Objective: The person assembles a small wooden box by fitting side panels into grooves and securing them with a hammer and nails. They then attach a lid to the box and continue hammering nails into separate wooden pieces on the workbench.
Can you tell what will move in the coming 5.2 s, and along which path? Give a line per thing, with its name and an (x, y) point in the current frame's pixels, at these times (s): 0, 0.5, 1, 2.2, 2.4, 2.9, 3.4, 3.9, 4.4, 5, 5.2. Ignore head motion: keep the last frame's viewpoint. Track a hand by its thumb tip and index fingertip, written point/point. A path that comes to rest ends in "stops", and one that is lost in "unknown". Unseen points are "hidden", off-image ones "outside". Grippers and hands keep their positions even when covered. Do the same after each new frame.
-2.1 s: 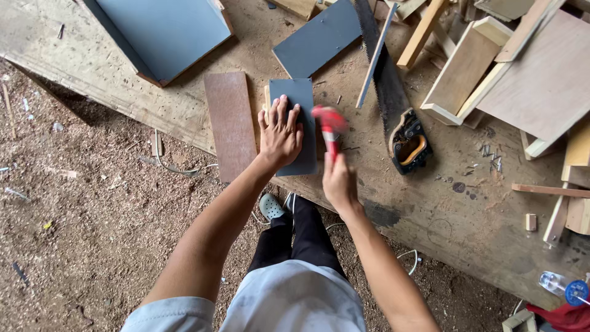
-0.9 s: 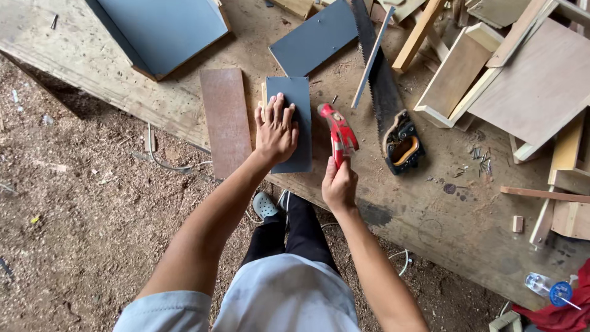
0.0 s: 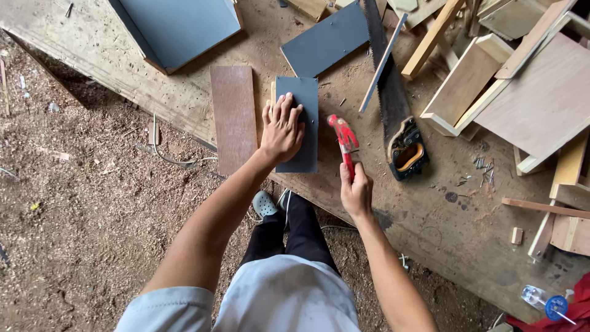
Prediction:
red claw hammer: (348, 152) (352, 160) (345, 141) (332, 160) (333, 145) (348, 139) (350, 138) (356, 145) (349, 153) (348, 104) (335, 97)
left hand: (300, 127)/(297, 107) (297, 123)/(290, 101) (288, 120)/(270, 105) (281, 116)/(271, 102) (281, 116)/(271, 102) (295, 117)/(270, 101) (311, 137)/(268, 108) (312, 138)/(286, 104) (309, 133)/(286, 104) (314, 149)/(288, 103) (315, 158)/(290, 100)
right hand: (343, 165)/(345, 173) (357, 173)/(359, 170) (355, 151)/(359, 141) (343, 168)/(337, 150) (343, 156)/(340, 141) (353, 150)/(356, 147) (348, 149)/(353, 142) (352, 154)/(360, 149) (356, 167)/(340, 150) (341, 82)/(351, 100) (326, 74)/(334, 89)

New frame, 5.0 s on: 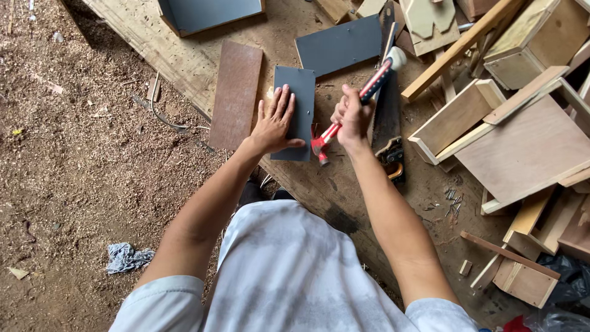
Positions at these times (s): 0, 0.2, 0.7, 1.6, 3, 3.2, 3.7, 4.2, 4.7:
red claw hammer: (346, 113) (336, 102) (334, 91) (336, 86) (339, 95) (339, 95) (337, 91) (335, 93) (361, 79)
left hand: (303, 146)/(291, 95) (302, 154)/(293, 93) (304, 155)/(296, 93) stops
right hand: (344, 90)/(350, 109) (333, 78)/(337, 94) (336, 61)/(341, 68) (333, 61)/(338, 64) (342, 68)/(348, 74) (341, 70)/(344, 72) (337, 68)/(343, 71) (338, 66)/(337, 75) (358, 60)/(358, 73)

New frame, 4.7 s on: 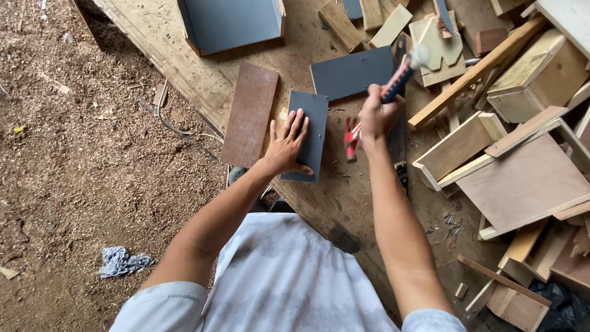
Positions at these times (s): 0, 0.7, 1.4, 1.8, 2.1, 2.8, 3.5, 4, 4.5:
red claw hammer: (373, 109) (344, 113) (363, 103) (340, 121) (347, 111) (344, 118) (367, 110) (345, 123) (362, 115)
right hand: (372, 91)/(371, 104) (344, 88)/(348, 92) (369, 79)/(364, 98) (340, 98)/(344, 105) (354, 83)/(356, 89) (346, 93)/(350, 100) (373, 85)/(368, 97) (347, 102)/(353, 106) (363, 92)/(369, 97)

